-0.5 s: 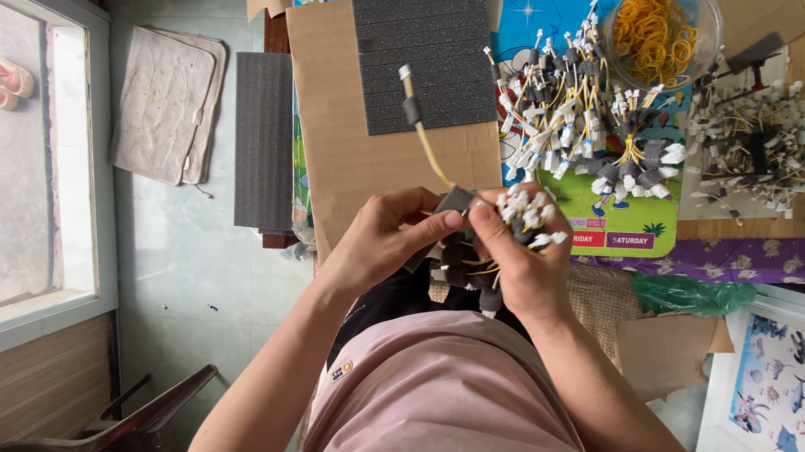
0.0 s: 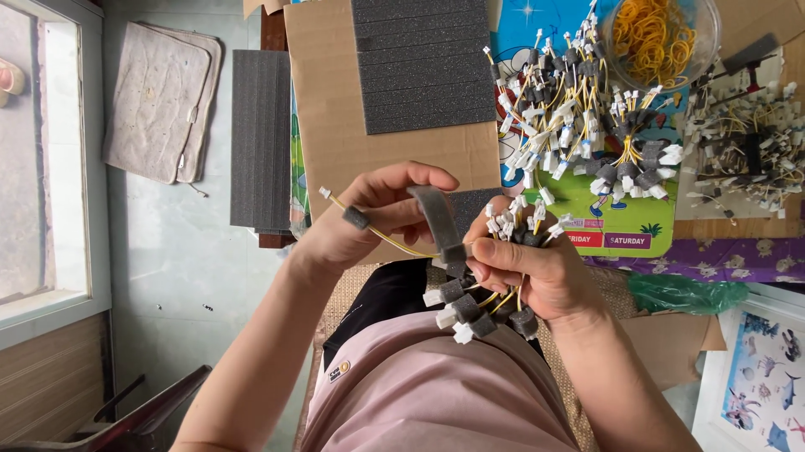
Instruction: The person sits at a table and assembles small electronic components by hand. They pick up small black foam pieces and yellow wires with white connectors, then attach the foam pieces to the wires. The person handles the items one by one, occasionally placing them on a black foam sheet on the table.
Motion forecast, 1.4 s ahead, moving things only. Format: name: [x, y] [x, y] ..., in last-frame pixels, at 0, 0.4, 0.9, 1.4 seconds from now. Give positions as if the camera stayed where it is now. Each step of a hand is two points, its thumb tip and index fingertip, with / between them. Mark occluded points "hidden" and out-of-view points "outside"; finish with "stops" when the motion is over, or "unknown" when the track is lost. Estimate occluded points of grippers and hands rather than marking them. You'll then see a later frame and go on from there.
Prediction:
yellow wire with white connectors: [387, 240] [400, 250] [432, 150] [395, 171]
black foam strip: [440, 226] [441, 230] [471, 215] [463, 193]
bundle of foam-wrapped yellow wires: [503, 274] [508, 271] [512, 252] [507, 249]
left hand: [427, 201]/[448, 186] [424, 211]/[437, 187] [454, 257]/[462, 234] [456, 248]/[466, 168]
right hand: [481, 247]/[478, 246] [477, 246]/[481, 245] [503, 195]/[503, 199] [485, 217]/[487, 206]

